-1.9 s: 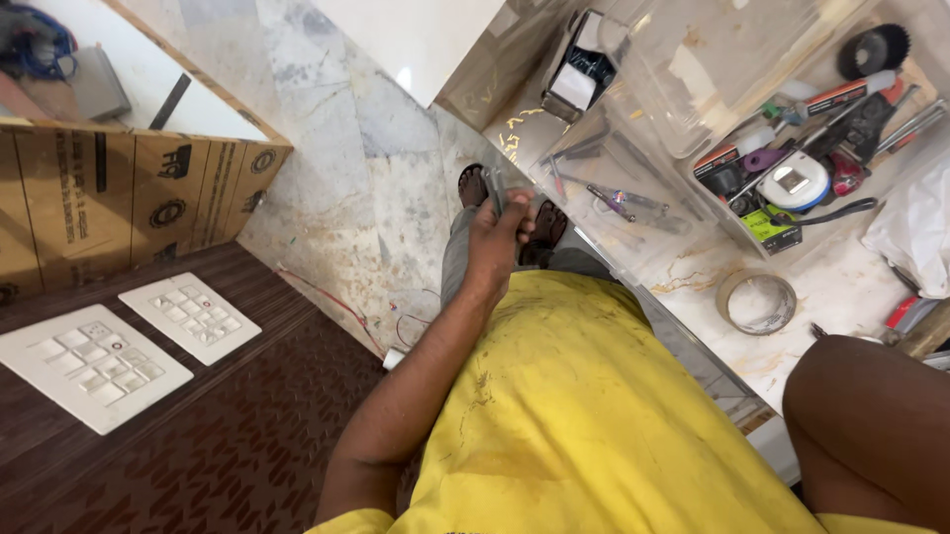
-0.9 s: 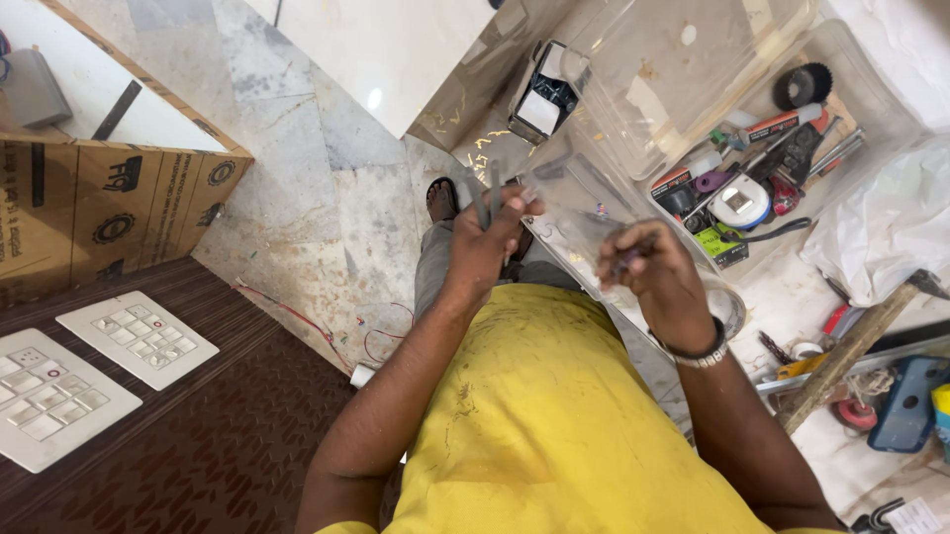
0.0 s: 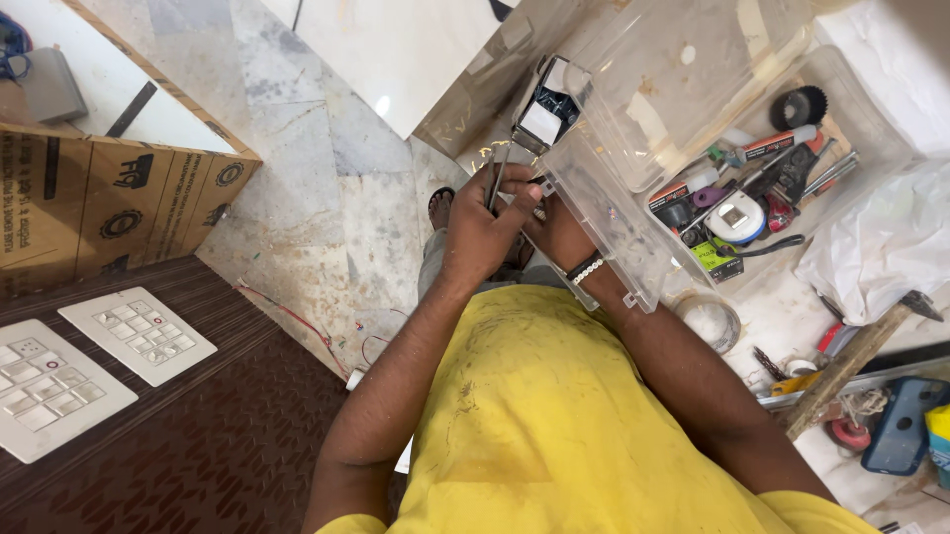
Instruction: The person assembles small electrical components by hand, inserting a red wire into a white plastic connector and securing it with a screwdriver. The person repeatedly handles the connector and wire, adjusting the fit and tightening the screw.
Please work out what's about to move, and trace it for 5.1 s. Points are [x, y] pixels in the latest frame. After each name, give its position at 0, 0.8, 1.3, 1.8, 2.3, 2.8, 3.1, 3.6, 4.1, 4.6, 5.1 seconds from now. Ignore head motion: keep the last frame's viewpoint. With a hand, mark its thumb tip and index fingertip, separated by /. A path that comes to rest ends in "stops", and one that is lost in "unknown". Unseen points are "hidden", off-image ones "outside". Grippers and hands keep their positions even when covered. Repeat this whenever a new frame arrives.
flat grey metal strips: [496, 178] [431, 214] [347, 263] [354, 286] [349, 267] [361, 293] [370, 275] [354, 230] [356, 264] [335, 233] [363, 241]
small screwdriver tool with orange band: hidden [506, 260] [443, 245] [437, 255] [443, 261] [444, 243] [450, 245] [449, 253] [450, 236] [442, 237] [451, 255]
small clear plastic bit case: [612, 217] [567, 203] stops
left hand: [536, 193]/[528, 174] [457, 228]/[469, 236] [387, 264]/[377, 235] [365, 271]/[360, 251] [373, 270]/[385, 298] [371, 269]/[361, 252] [378, 272]/[371, 257] [377, 234]/[366, 284] [369, 256]/[369, 244] [377, 227]/[378, 231] [398, 257]/[390, 255]
right hand: [518, 211]/[527, 186] [497, 272]/[496, 261] [425, 255]/[430, 234] [396, 263]/[407, 243] [401, 272]/[403, 251] [428, 232]/[447, 251] [426, 238]/[446, 256] [410, 269]/[425, 252] [428, 248]/[430, 232] [400, 249]/[406, 242] [424, 269]/[421, 269]

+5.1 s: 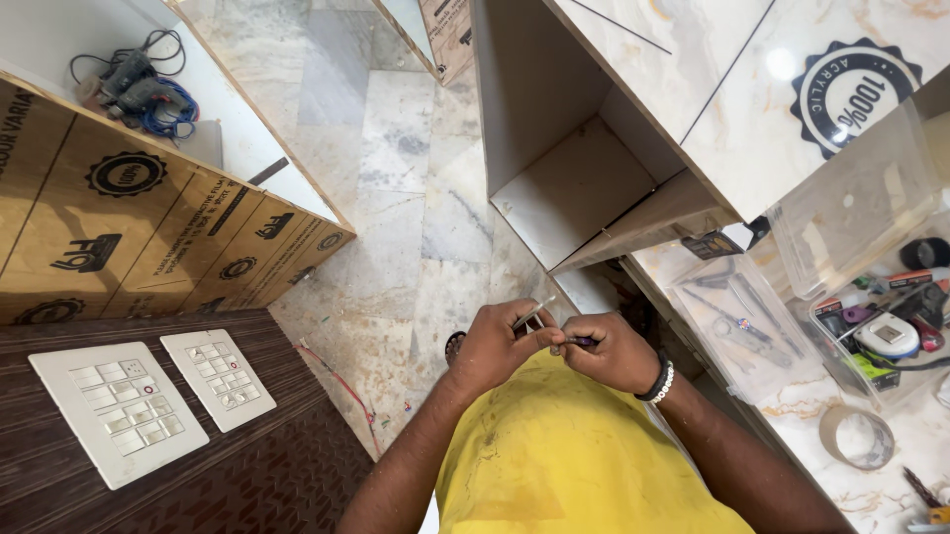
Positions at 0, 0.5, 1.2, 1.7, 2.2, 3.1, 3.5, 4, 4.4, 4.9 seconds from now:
small screwdriver tool with orange band: [572, 340] [576, 342] [562, 318] [571, 317] [573, 315] [571, 316] [562, 317] [566, 312] [576, 314] [579, 315]
left hand: [563, 337]/[547, 333] [569, 338]/[555, 335] [562, 317]/[546, 303] [561, 318]/[552, 306] [565, 321]/[555, 305] [560, 319]/[558, 305] [558, 319]/[558, 303] [557, 315]/[555, 304] [571, 320]/[563, 303] [573, 323]/[570, 309]
right hand: [566, 351]/[561, 349] [576, 352]/[566, 354] [566, 333]/[567, 332] [572, 324]/[571, 319] [576, 317]/[578, 317] [572, 326]/[572, 320] [581, 312]/[571, 316] [578, 314]/[576, 312] [590, 307]/[587, 310] [594, 315]/[591, 311]

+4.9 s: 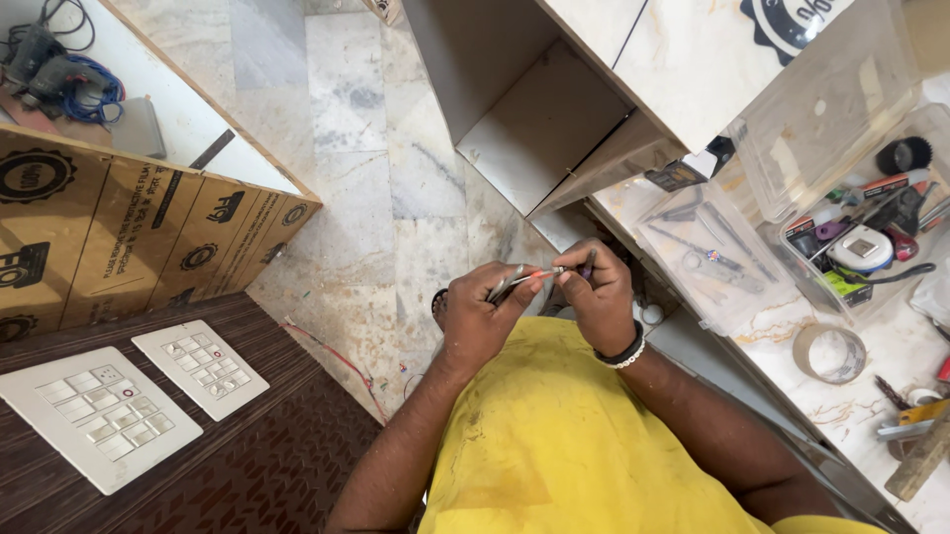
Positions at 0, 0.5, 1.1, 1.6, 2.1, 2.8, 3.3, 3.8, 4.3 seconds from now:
flat grey metal strips: [503, 288] [521, 298] [497, 293] [434, 295] [358, 266] [322, 188] [353, 126] [452, 89] [489, 91]
small screwdriver tool with orange band: [546, 273] [549, 271] [538, 278] [476, 272] [404, 251] [349, 171] [398, 129] [485, 120] [532, 109]
left hand: [539, 284]/[535, 268] [519, 294]/[534, 266] [526, 288]/[531, 284] [456, 286]/[459, 280] [375, 266]/[386, 261] [339, 181]/[359, 191] [367, 115]/[379, 129] [478, 90]/[484, 86] [520, 82]/[530, 85]
right hand: [564, 270]/[561, 266] [565, 271]/[563, 265] [546, 273]/[541, 268] [487, 270]/[488, 274] [422, 255]/[428, 260] [346, 166]/[350, 179] [414, 117]/[417, 141] [499, 124]/[496, 132] [532, 127]/[536, 128]

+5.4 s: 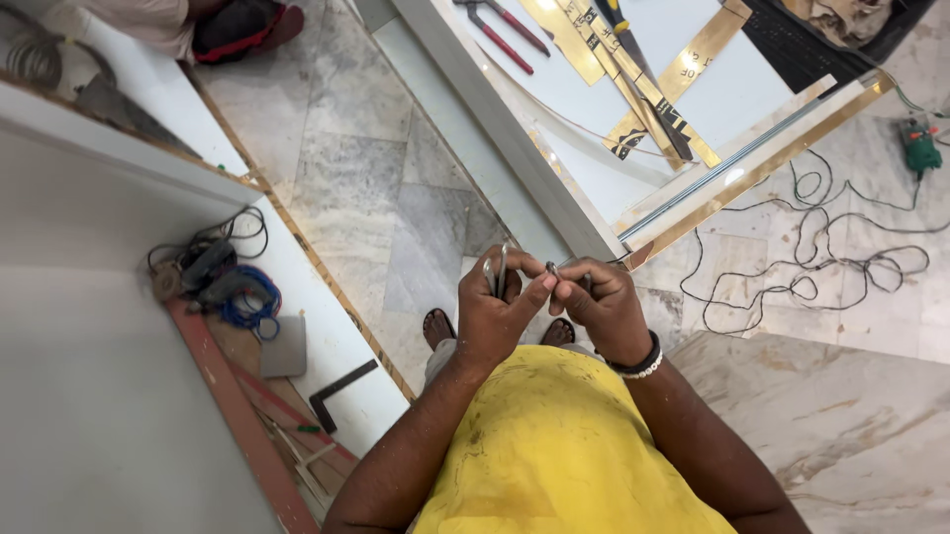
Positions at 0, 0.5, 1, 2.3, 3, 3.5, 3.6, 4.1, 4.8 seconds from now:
flat grey metal strips: [496, 273] [500, 281] [500, 286] [499, 304] [499, 297] [497, 283] [497, 280] [509, 297] [514, 309]
small screwdriver tool with orange band: [555, 273] [553, 292] [555, 297] [562, 324] [560, 322] [549, 327] [547, 320] [553, 305] [547, 305]
left hand: [549, 278]/[535, 273] [542, 289]/[533, 290] [549, 297]/[548, 274] [551, 326]/[559, 309] [551, 317]/[558, 303] [540, 314]/[546, 287] [539, 310]/[540, 289] [551, 317]/[550, 304] [541, 314]/[539, 301]
right hand: [562, 285]/[555, 282] [544, 311]/[551, 305] [560, 309]/[557, 308] [556, 334]/[566, 322] [556, 332]/[569, 319] [558, 323]/[554, 301] [551, 325]/[548, 301] [561, 299]/[561, 297] [563, 301]/[559, 291]

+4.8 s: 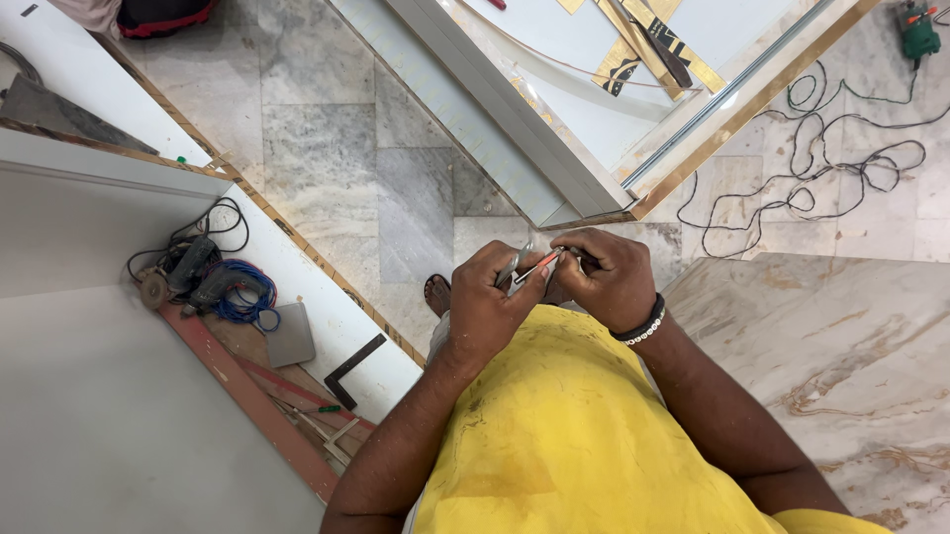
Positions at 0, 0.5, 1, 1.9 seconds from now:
right hand: [565, 253]/[560, 242] [556, 255]/[553, 238] [560, 258]/[549, 250] [549, 278]/[558, 270]

